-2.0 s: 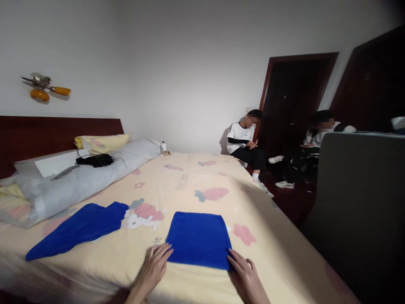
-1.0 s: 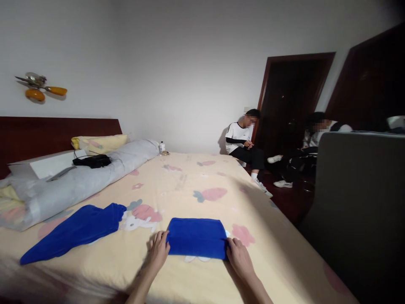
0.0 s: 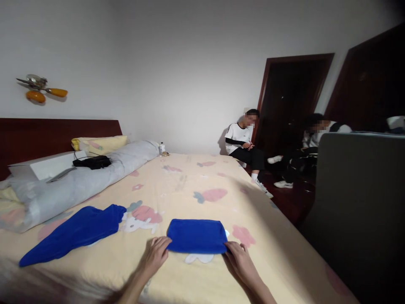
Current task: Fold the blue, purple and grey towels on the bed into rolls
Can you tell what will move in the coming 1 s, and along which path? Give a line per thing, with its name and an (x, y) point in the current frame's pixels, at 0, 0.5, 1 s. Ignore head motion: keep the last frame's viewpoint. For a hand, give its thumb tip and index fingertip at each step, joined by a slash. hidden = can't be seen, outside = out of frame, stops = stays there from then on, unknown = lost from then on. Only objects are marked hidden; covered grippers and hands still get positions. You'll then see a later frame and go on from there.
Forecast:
blue towel: (197, 236) (198, 229) (197, 228)
left hand: (164, 251)/(174, 241) (173, 227)/(178, 219) (185, 238)/(189, 222)
right hand: (226, 252)/(222, 245) (220, 226)/(216, 224) (207, 239)/(205, 223)

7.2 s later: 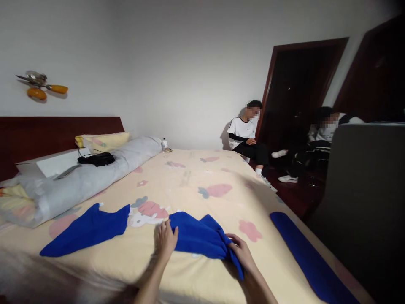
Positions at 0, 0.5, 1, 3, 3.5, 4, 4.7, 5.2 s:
blue towel: (201, 236) (214, 240) (214, 240) (202, 248) (202, 248) (206, 238) (206, 238) (206, 243)
left hand: (176, 227)/(174, 224) (189, 239)/(196, 235) (194, 238)/(188, 239) (148, 225)/(149, 221) (142, 217)/(145, 214) (150, 207)/(151, 201) (137, 246)/(134, 240) (122, 254)/(123, 252)
right hand: (230, 245)/(224, 238) (193, 229)/(190, 237) (190, 236)/(192, 237) (255, 232)/(254, 234) (266, 226)/(264, 230) (262, 213)/(258, 209) (277, 270)/(274, 260) unknown

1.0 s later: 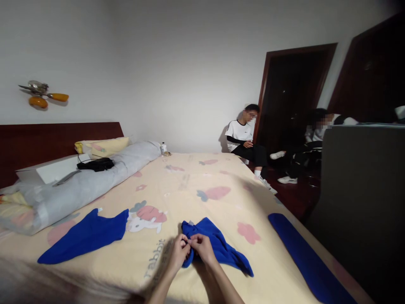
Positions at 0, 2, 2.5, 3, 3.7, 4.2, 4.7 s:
blue towel: (212, 243) (201, 251) (201, 251) (205, 241) (205, 241) (205, 246) (205, 245)
left hand: (193, 241)/(187, 243) (146, 230)/(148, 225) (141, 221)/(144, 219) (149, 211)/(150, 205) (135, 251)/(133, 245) (121, 260)/(121, 257) (128, 257)/(130, 247)
right hand: (188, 239)/(190, 240) (254, 234)/(253, 235) (265, 228)/(262, 231) (261, 215)/(257, 210) (276, 272)/(273, 262) unknown

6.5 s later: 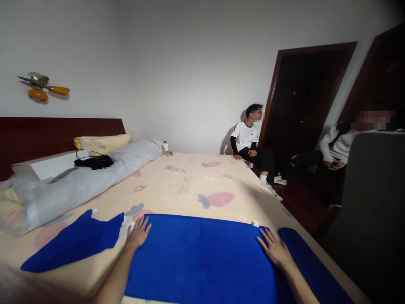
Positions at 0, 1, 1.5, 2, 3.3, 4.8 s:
blue towel: (202, 258) (202, 260) (202, 259) (204, 253) (202, 233) (203, 189)
left hand: (149, 224)/(148, 217) (205, 223)/(206, 220) (207, 218)/(205, 215) (194, 195)/(193, 195) (163, 190)/(164, 184) (171, 168)/(171, 172)

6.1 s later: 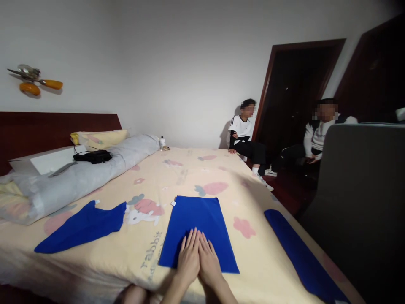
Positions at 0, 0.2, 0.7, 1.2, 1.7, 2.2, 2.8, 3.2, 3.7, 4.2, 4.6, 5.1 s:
blue towel: (197, 232) (198, 232) (198, 231) (199, 234) (198, 233) (197, 234) (198, 233) (199, 233) (198, 223) (198, 224) (198, 223) (197, 229)
left hand: (195, 249)/(199, 233) (187, 256)/(187, 238) (186, 241)/(190, 225) (176, 234)/(176, 223) (194, 218)/(197, 209) (177, 212)/(175, 204) (177, 268)/(184, 251) (158, 261)/(170, 257) (164, 236)/(169, 234) (193, 258)/(197, 239) (170, 251)/(175, 237) (160, 253)/(171, 251)
right hand: (198, 253)/(196, 235) (206, 257)/(207, 238) (204, 241)/(201, 228) (216, 236)/(221, 224) (196, 220)/(193, 212) (213, 212)/(219, 205) (222, 273)/(214, 254) (236, 270)/(230, 265) (234, 243)/(229, 243) (204, 258)/(199, 240) (228, 253)/(221, 239) (233, 256)/(226, 254)

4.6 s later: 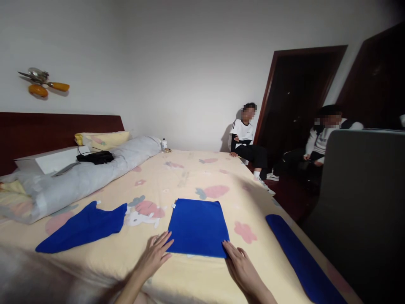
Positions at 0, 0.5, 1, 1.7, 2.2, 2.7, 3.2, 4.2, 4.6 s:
blue towel: (199, 227) (198, 233) (197, 236) (198, 237) (197, 238) (197, 236) (197, 236) (197, 242) (196, 242)
left hand: (170, 254)/(176, 241) (160, 256)/(171, 254) (163, 246)/(170, 234) (165, 258)/(175, 243) (162, 249)/(167, 245) (180, 249)/(186, 232) (170, 252)/(177, 236) (184, 248)/(191, 232) (177, 252)/(182, 233)
right hand: (229, 258)/(221, 244) (234, 262)/(226, 259) (230, 248)/(225, 241) (229, 263)/(220, 247) (228, 250)/(224, 246) (212, 249)/(207, 235) (227, 255)/(219, 239) (207, 248)/(203, 234) (215, 253)/(212, 235)

